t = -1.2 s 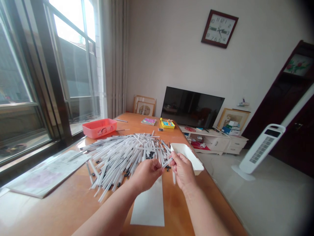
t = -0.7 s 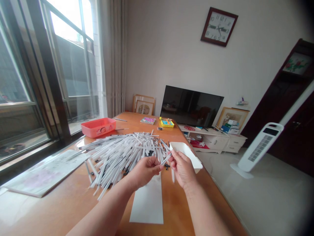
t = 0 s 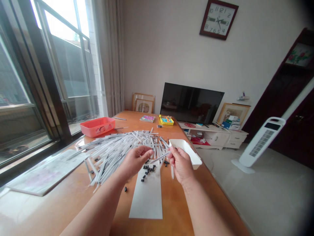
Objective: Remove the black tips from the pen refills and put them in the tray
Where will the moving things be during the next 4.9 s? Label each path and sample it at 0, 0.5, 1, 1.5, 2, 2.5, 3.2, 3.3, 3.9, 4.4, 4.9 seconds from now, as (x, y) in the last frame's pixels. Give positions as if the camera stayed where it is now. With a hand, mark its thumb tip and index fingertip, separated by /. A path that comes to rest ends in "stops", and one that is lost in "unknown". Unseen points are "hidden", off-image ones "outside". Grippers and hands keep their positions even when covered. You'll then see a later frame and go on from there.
translucent white pen: (161, 157) (164, 158) (165, 158) (165, 158) (165, 158) (163, 157) (160, 149) (160, 149) (159, 150) (153, 153) (151, 153)
left hand: (154, 152)/(153, 154) (134, 153)/(137, 151) (139, 160)/(142, 154) (140, 164)/(143, 157) (140, 163)/(142, 159) (148, 157)/(145, 153) (148, 152)/(146, 149) (148, 153)/(146, 150) (146, 149)/(145, 149) (147, 147)/(145, 147) (148, 146)/(146, 149)
right hand: (172, 146)/(170, 152) (174, 146)/(173, 153) (174, 146)/(173, 155) (174, 146)/(174, 155) (175, 146)/(174, 155) (176, 146)/(174, 152) (178, 145)/(173, 147) (178, 145)/(173, 147) (176, 146)/(171, 147) (161, 155)/(161, 154) (157, 157)/(155, 157)

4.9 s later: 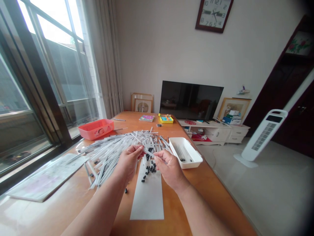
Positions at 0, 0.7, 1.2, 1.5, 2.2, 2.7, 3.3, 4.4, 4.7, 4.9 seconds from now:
translucent white pen: (149, 153) (152, 153) (153, 150) (172, 140) (180, 151) (180, 151) hidden hidden hidden hidden
left hand: (146, 147)/(144, 149) (144, 146)/(142, 148) (142, 145)/(141, 146) (138, 143)/(135, 142) (138, 144)/(136, 146) (138, 145)/(137, 147) unknown
right hand: (156, 158)/(153, 157) (162, 151)/(159, 154) (164, 154)/(164, 154) (184, 144)/(183, 144) (192, 153)/(190, 153) (194, 151)/(190, 152) (173, 150)/(171, 150) (167, 155)/(165, 158) stops

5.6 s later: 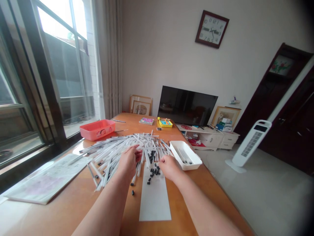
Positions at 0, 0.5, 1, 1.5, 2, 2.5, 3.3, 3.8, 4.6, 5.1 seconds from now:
translucent white pen barrel: (137, 149) (137, 147) (136, 150) (134, 152) (139, 153) (143, 151) (144, 150) (153, 152) (153, 153) (157, 155)
thin pen refill: hidden hidden hidden (166, 163) (160, 165) (164, 158) (161, 159) hidden hidden hidden
left hand: (140, 150)/(139, 145) (139, 150)/(138, 145) (137, 146)/(137, 145) (140, 149)/(129, 145) (140, 150)/(133, 147) (146, 151)/(144, 150) (153, 150)/(149, 146) (158, 152)/(156, 154) (157, 151)/(155, 154) (161, 155)/(160, 158)
right hand: (162, 164)/(161, 166) (154, 161)/(155, 162) (154, 162)/(155, 163) (171, 166)/(172, 169) (172, 173)/(173, 177) (170, 161)/(172, 165) (169, 153)/(169, 155) (164, 162)/(164, 163) (162, 173)/(160, 175) (168, 156)/(168, 157)

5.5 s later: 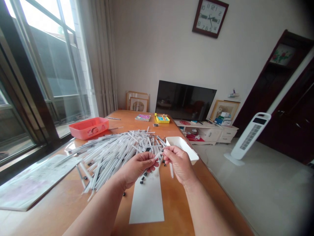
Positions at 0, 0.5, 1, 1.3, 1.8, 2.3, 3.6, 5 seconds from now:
translucent white pen barrel: (156, 158) (157, 158) (157, 159) (157, 158) (157, 160) (157, 159) (155, 165) (158, 158)
right hand: (165, 150)/(164, 150) (164, 151)/(163, 153) (164, 152)/(163, 154) (163, 153)/(162, 155) (163, 154)/(164, 157) (163, 151)/(163, 158) (164, 151)/(165, 158) (163, 150)/(162, 156)

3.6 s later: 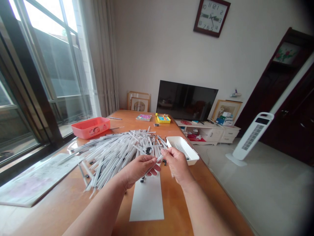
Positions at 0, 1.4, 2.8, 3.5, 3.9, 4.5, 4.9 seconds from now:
translucent white pen barrel: (155, 164) (159, 158) (162, 158) (165, 159) (165, 158) (166, 157) (168, 155)
left hand: (160, 159)/(161, 166) (162, 162)/(155, 165) (140, 145)/(139, 146) (135, 160)/(139, 161) (143, 161)/(147, 159) (145, 159)/(146, 160) (141, 153)/(143, 154)
right hand: (164, 150)/(165, 158) (163, 150)/(162, 155) (173, 145)/(172, 152) (174, 144)/(174, 152) (175, 144)/(175, 151) (177, 144)/(176, 151) (180, 144)/(177, 148)

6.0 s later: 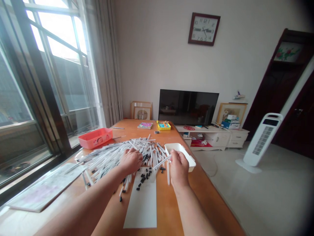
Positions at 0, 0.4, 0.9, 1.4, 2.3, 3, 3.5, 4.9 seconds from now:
translucent white pen barrel: (162, 162) (163, 161) (162, 161) (163, 162) (162, 162) (162, 163) (157, 158) (138, 164)
left hand: (140, 161)/(142, 163) (147, 156)/(151, 154) (145, 159)/(150, 160) (137, 166)/(144, 164) (142, 171)/(142, 172) (140, 164)/(142, 164) (142, 157)/(142, 159) (134, 156)/(137, 155)
right hand: (174, 150)/(173, 158) (174, 149)/(172, 156) (174, 149)/(172, 156) (174, 149)/(173, 157) (173, 150)/(172, 157) (174, 150)/(172, 156) (173, 150)/(170, 157) (142, 170)/(141, 168)

